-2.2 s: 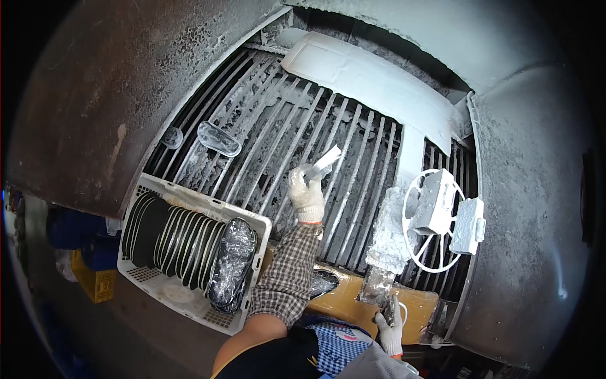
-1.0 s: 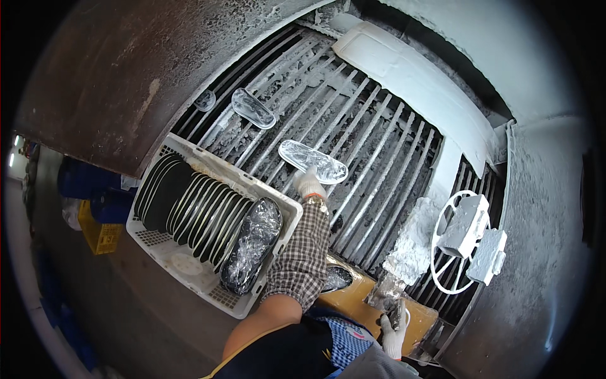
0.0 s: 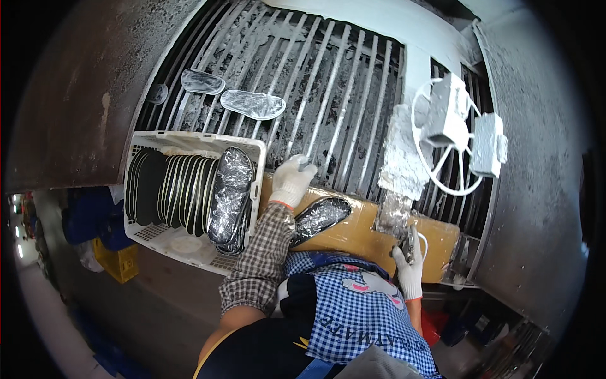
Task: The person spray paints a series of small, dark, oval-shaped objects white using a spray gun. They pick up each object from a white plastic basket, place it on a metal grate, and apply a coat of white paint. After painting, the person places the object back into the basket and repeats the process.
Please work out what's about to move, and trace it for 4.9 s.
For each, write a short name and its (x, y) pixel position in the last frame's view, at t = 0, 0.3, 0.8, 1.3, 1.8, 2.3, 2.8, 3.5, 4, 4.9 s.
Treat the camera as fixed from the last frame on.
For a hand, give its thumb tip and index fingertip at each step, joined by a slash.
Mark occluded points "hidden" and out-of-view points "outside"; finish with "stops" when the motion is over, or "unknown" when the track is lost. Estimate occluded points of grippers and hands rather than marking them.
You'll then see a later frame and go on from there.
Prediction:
plastic-wrapped shoe sole: (318, 219) (318, 219) (319, 218) (338, 226) (411, 233) (423, 232) (424, 230) (461, 235) (500, 129) (478, 112)
metal spray gun: (405, 243) (403, 246) (403, 246) (412, 253) (412, 251) (404, 253) (409, 256) (426, 259) stops
left hand: (313, 168)/(305, 159) (304, 224)/(284, 200) (295, 241)/(280, 219) (307, 224)/(304, 211) (371, 211)/(376, 213) (390, 215)/(392, 213) (393, 221)/(395, 210) (428, 221)/(431, 183) (478, 95)/(476, 76) (458, 83)/(453, 73)
right hand: (397, 249)/(413, 227) (394, 255)/(408, 232) (394, 255)/(408, 233) (403, 261)/(418, 238) (402, 262)/(424, 232) (392, 263)/(420, 228) (398, 263)/(428, 232) (420, 260)/(434, 246) (418, 260)/(431, 246) (417, 259)/(429, 244)

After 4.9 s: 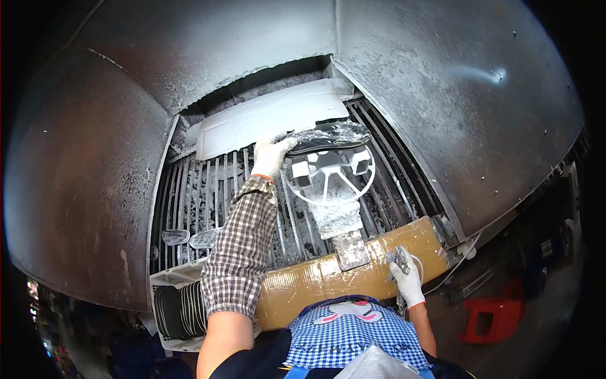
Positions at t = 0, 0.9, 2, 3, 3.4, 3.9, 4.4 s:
metal spray gun: (401, 261) (407, 245) (368, 188) (391, 179) (396, 180) (402, 172) (421, 166)
left hand: (292, 139)/(291, 134) (302, 204)/(307, 204) (333, 201)/(341, 195) (330, 203)/(337, 198) (328, 204)/(336, 199) (320, 204)/(330, 200) (303, 205)/(312, 202)
right hand: (392, 266)/(399, 249) (400, 249)/(406, 231) (361, 198)/(359, 170) (382, 186)/(383, 166) (393, 183)/(395, 161) (397, 176)/(399, 157) (417, 170)/(418, 152)

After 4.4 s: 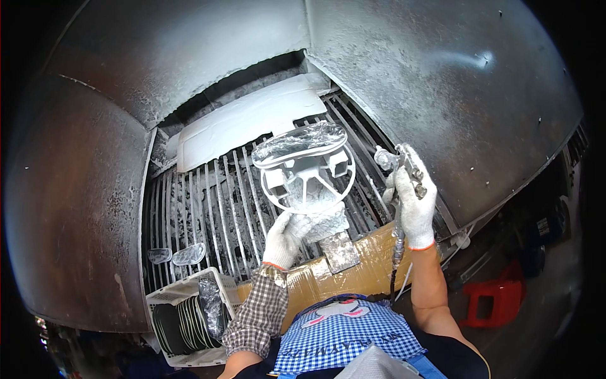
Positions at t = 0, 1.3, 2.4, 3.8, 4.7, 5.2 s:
metal spray gun: (403, 167) (396, 192) (377, 173) (369, 179) (408, 183) (406, 201)
left hand: (284, 213)/(294, 209) (297, 216)/(307, 208) (260, 207)/(269, 202) (293, 215)/(302, 211) (271, 211)/(289, 207) (278, 216)/(291, 218)
right hand: (398, 172)/(400, 151) (396, 196)/(393, 172) (375, 177)/(370, 158) (364, 185)/(364, 162) (406, 188)/(408, 166) (405, 207)/(403, 181)

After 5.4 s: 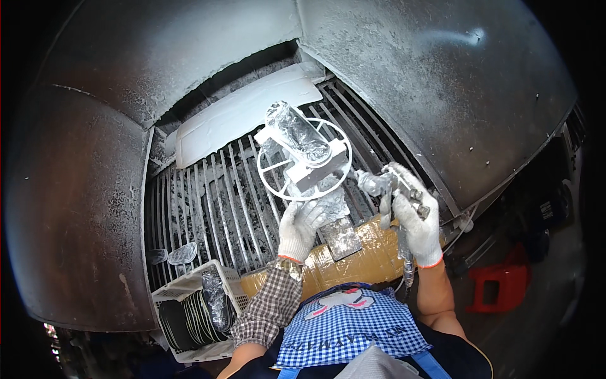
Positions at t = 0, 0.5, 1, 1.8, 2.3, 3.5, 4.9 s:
plastic-wrapped shoe sole: (298, 134) (297, 134) (295, 134) (294, 131) (294, 131) (223, 211) (225, 223)
metal spray gun: (395, 186) (387, 185) (363, 167) (361, 177) (405, 214) (374, 240) (367, 241)
left hand: (291, 203)/(305, 198) (269, 204)/(285, 198) (241, 196)/(258, 187) (234, 182)/(250, 176) (242, 178)/(243, 172) (224, 210)/(225, 204) (239, 296)/(220, 291)
right hand: (395, 195)/(391, 167) (382, 196)/(378, 169) (357, 176)/(359, 150) (357, 186)/(357, 156) (399, 220)/(410, 195) (368, 250)/(368, 240) (363, 252)/(361, 240)

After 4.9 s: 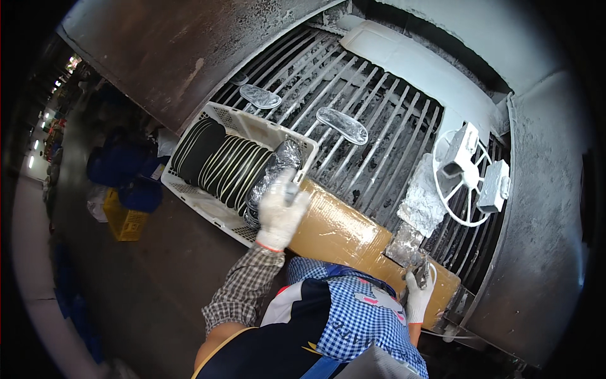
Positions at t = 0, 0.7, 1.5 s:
black plastic-wrapped shoe sole: (273, 178) (267, 164) (396, 221)
left hand: (305, 196)/(291, 173) (256, 182)/(234, 169) (373, 222)/(386, 208)
right hand: (410, 275)/(417, 266) (409, 275)/(414, 266) (410, 280)/(431, 258)

